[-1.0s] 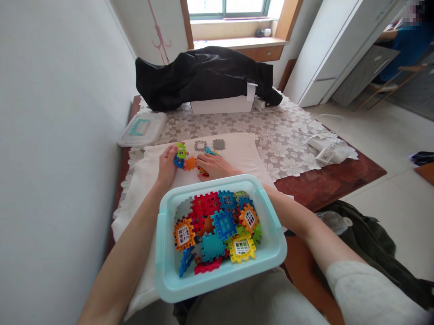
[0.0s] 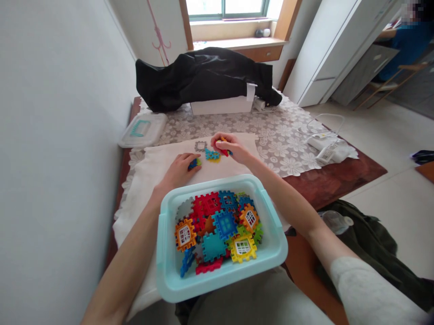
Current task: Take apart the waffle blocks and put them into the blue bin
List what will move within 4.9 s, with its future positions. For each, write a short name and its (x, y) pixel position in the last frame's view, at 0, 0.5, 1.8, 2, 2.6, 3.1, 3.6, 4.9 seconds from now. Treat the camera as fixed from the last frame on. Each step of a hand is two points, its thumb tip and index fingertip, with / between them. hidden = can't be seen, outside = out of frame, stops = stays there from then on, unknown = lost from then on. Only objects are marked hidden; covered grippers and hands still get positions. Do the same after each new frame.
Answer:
green and blue waffle blocks: (195, 163) (192, 165) (211, 211) stops
orange and red waffle block bunch: (222, 145) (234, 196) stops
left hand: (200, 166)/(201, 157) (200, 167)/(202, 161) (203, 153)/(200, 142) (207, 165)/(202, 149) (205, 166)/(199, 148) (206, 166)/(201, 149) (208, 166)/(205, 150) (209, 165)/(208, 155)
right hand: (214, 145)/(213, 148) (243, 251)/(210, 225) (211, 164)/(213, 142) (209, 159)/(211, 143) (217, 146)/(212, 144) (219, 146)/(214, 145) (210, 158)/(207, 146) (209, 166)/(199, 145)

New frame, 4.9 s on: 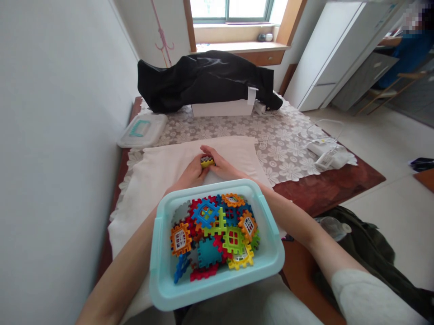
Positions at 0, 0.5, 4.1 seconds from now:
gray, teal and yellow waffle blocks: (207, 162) (207, 162) (216, 216)
left hand: (208, 167)/(208, 157) (207, 168)/(205, 160) (215, 175)/(214, 167)
right hand: (208, 168)/(199, 147) (210, 166)/(204, 159) (212, 156)/(201, 152)

